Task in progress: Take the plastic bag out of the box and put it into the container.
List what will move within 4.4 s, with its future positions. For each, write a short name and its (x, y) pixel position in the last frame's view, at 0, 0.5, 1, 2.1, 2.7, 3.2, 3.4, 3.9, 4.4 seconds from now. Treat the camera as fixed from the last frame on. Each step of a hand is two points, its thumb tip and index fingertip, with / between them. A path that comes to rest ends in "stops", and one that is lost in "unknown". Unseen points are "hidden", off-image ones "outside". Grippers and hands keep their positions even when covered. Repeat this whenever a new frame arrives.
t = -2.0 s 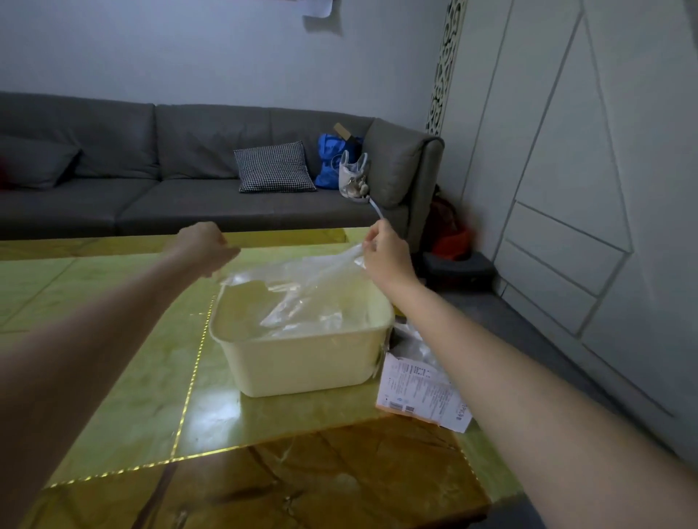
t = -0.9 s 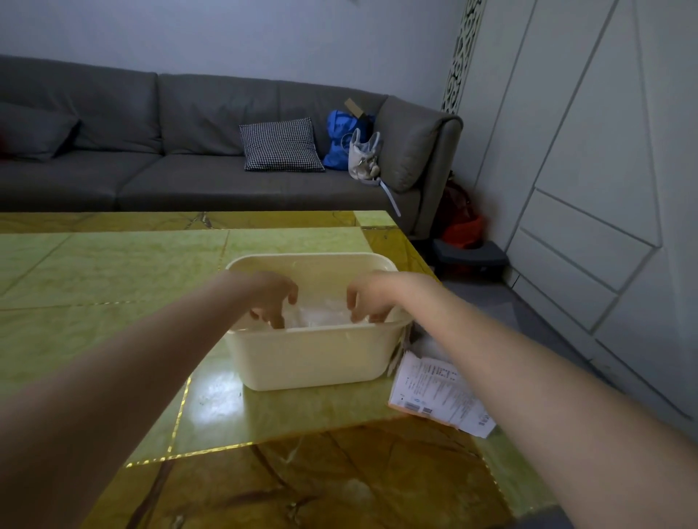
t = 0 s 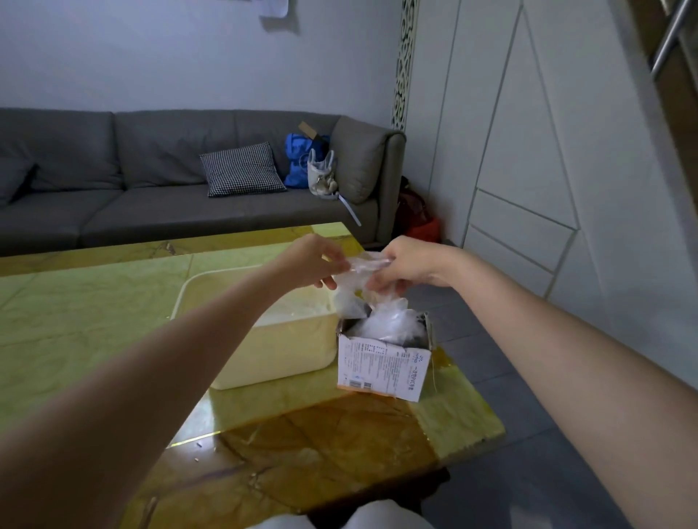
clear plastic glove: (358, 286) (352, 239) (289, 260) (253, 299) (229, 309) stops
clear plastic glove: hidden hidden hidden hidden hidden hidden (385, 313) (362, 314) (362, 268)
left hand: (349, 264)/(345, 269) (344, 248)/(333, 231) (311, 245)/(306, 252) (251, 332)/(261, 299) (237, 294)/(238, 273) (365, 302)/(376, 289) (373, 308)/(379, 291) (358, 286)/(355, 297) (359, 197)/(361, 215)
right hand: (366, 290)/(372, 287) (369, 197)/(356, 205) (309, 222)/(319, 230) (289, 269)/(276, 261) (298, 309)/(303, 294) (383, 318)/(401, 304) (370, 298)/(382, 298) (367, 284)/(375, 325) (376, 291)/(381, 316)

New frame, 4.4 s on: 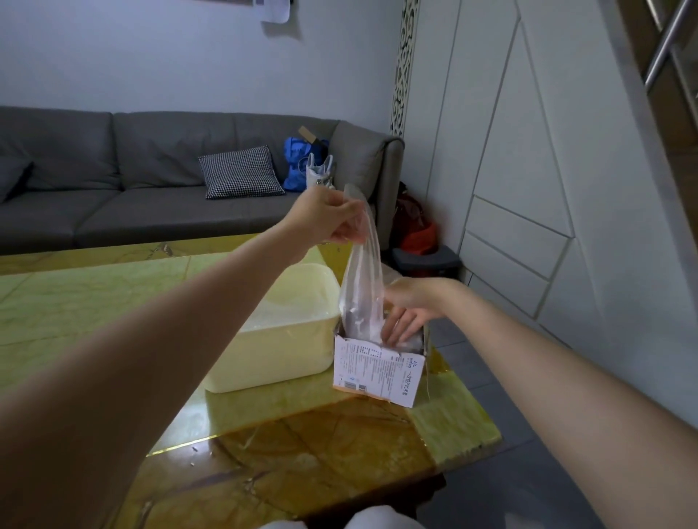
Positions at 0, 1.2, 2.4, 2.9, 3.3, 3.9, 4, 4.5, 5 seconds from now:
clear plastic glove: (362, 273) (233, 241) (252, 317) (246, 317) (246, 317) (246, 317) (246, 317) (246, 317) hidden
clear plastic glove: hidden hidden hidden (356, 308) (363, 319) (355, 257) (351, 255) (313, 250) (247, 281)
left hand: (360, 203)/(362, 221) (232, 252)/(229, 258) (237, 335)/(250, 315) (331, 296)/(337, 271) (364, 285)/(358, 296) (318, 180)/(314, 194) (310, 175)/(312, 190) (305, 230)/(313, 242) (193, 277)/(180, 289)
right hand: (375, 295)/(379, 321) (303, 221)/(298, 236) (297, 323)/(293, 316) (344, 264)/(362, 275) (383, 340)/(381, 338) (365, 180)/(352, 228) (338, 214)/(344, 225) (307, 180)/(311, 194) (305, 231)/(310, 245)

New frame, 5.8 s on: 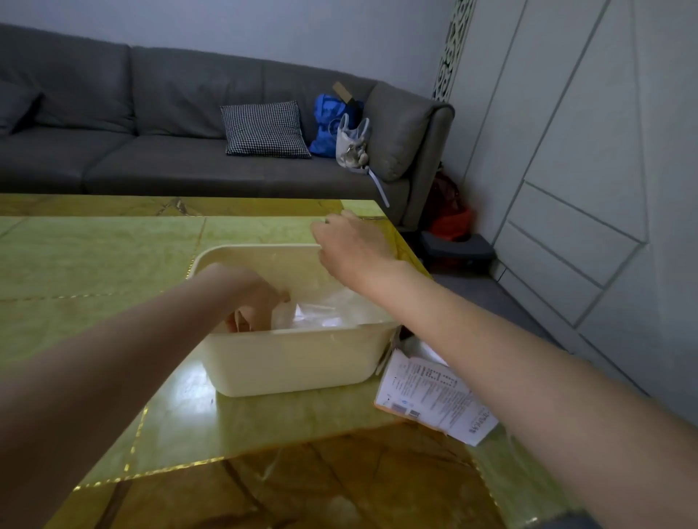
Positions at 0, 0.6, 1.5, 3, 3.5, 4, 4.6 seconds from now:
clear plastic glove: (322, 311) (337, 325) (337, 325) (337, 325) hidden hidden hidden
clear plastic glove: hidden hidden hidden hidden (320, 298) (329, 311) (337, 384)
left hand: (268, 335)/(277, 308) (333, 258)/(338, 245) (429, 288)/(427, 298) (373, 214)/(374, 221) (205, 206)/(208, 206) (295, 315)/(290, 312) (307, 268)/(312, 264)
right hand: (331, 246)/(322, 240) (378, 252)/(390, 267) (438, 291)/(444, 343) (354, 139)/(359, 179) (375, 225)/(361, 221) (345, 254)/(329, 234) (362, 280)/(365, 270)

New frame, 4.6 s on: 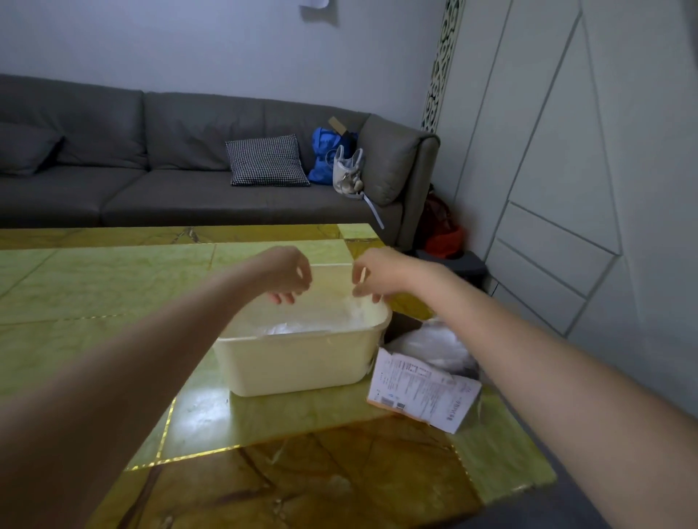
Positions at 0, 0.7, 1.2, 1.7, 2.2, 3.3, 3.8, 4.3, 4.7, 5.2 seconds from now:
clear plastic glove: hidden hidden (416, 341) (444, 277) (423, 249) (306, 280) (316, 318) (300, 324) stops
left hand: (307, 284)/(311, 281) (419, 348)/(428, 326) (400, 317)/(392, 319) (423, 185)/(420, 200) (368, 163)/(385, 197) (215, 217)/(211, 222) (278, 336)/(290, 306) (270, 334)/(282, 306) (334, 279)/(344, 270) (407, 313)/(400, 310)
right hand: (353, 293)/(355, 284) (433, 334)/(437, 321) (432, 326)/(424, 336) (434, 327)/(422, 341) (410, 231)/(423, 239) (361, 246)/(362, 253) (352, 286)/(343, 291) (336, 328)/(334, 325) (352, 283)/(370, 281) (444, 324)/(429, 329)

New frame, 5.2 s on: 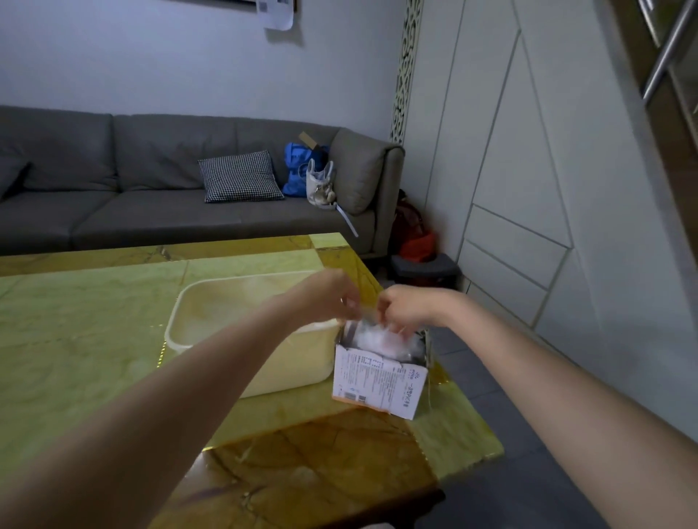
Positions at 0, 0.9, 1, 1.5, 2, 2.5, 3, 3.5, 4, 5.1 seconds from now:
clear plastic glove: (369, 327) (330, 276) (330, 270) (254, 261) (263, 309) (252, 322) (240, 327) stops
clear plastic glove: hidden hidden hidden hidden hidden hidden hidden (375, 346) (365, 329) (311, 257)
left hand: (358, 310)/(354, 309) (300, 228)/(303, 233) (297, 224)/(293, 226) (192, 212)/(172, 213) (254, 332)/(249, 313) (246, 341)/(258, 310) (288, 297)/(298, 294) (367, 331)/(380, 325) (353, 303)/(349, 300) (334, 250)/(334, 265)
right hand: (394, 318)/(380, 323) (364, 240)/(366, 242) (365, 233)/(368, 232) (324, 239)/(324, 249) (306, 287)/(299, 297) (297, 335)/(290, 323) (324, 284)/(329, 286) (376, 337)/(386, 335) (368, 290)/(375, 327) (340, 216)/(353, 223)

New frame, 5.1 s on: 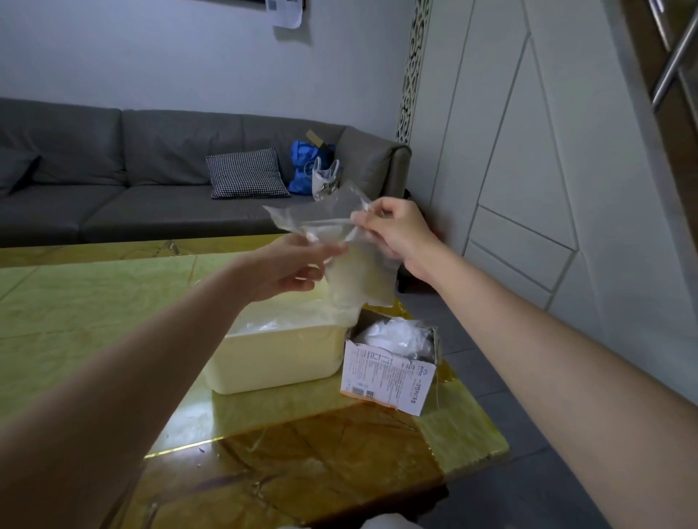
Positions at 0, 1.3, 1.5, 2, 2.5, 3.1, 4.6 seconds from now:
clear plastic glove: (347, 249) (276, 313) (268, 318) stops
clear plastic glove: hidden hidden hidden hidden (384, 338) (376, 330) (298, 248)
left hand: (348, 246)/(347, 262) (268, 323)/(267, 319) (252, 339)/(260, 313) (313, 285)/(324, 285) (368, 330)/(382, 322) (364, 312)/(371, 305) (209, 236)/(210, 248)
right hand: (353, 213)/(365, 220) (291, 315)/(274, 297) (300, 327)/(292, 320) (355, 291)/(361, 296) (380, 332)/(387, 329) (381, 316)/(385, 335) (353, 213)/(361, 233)

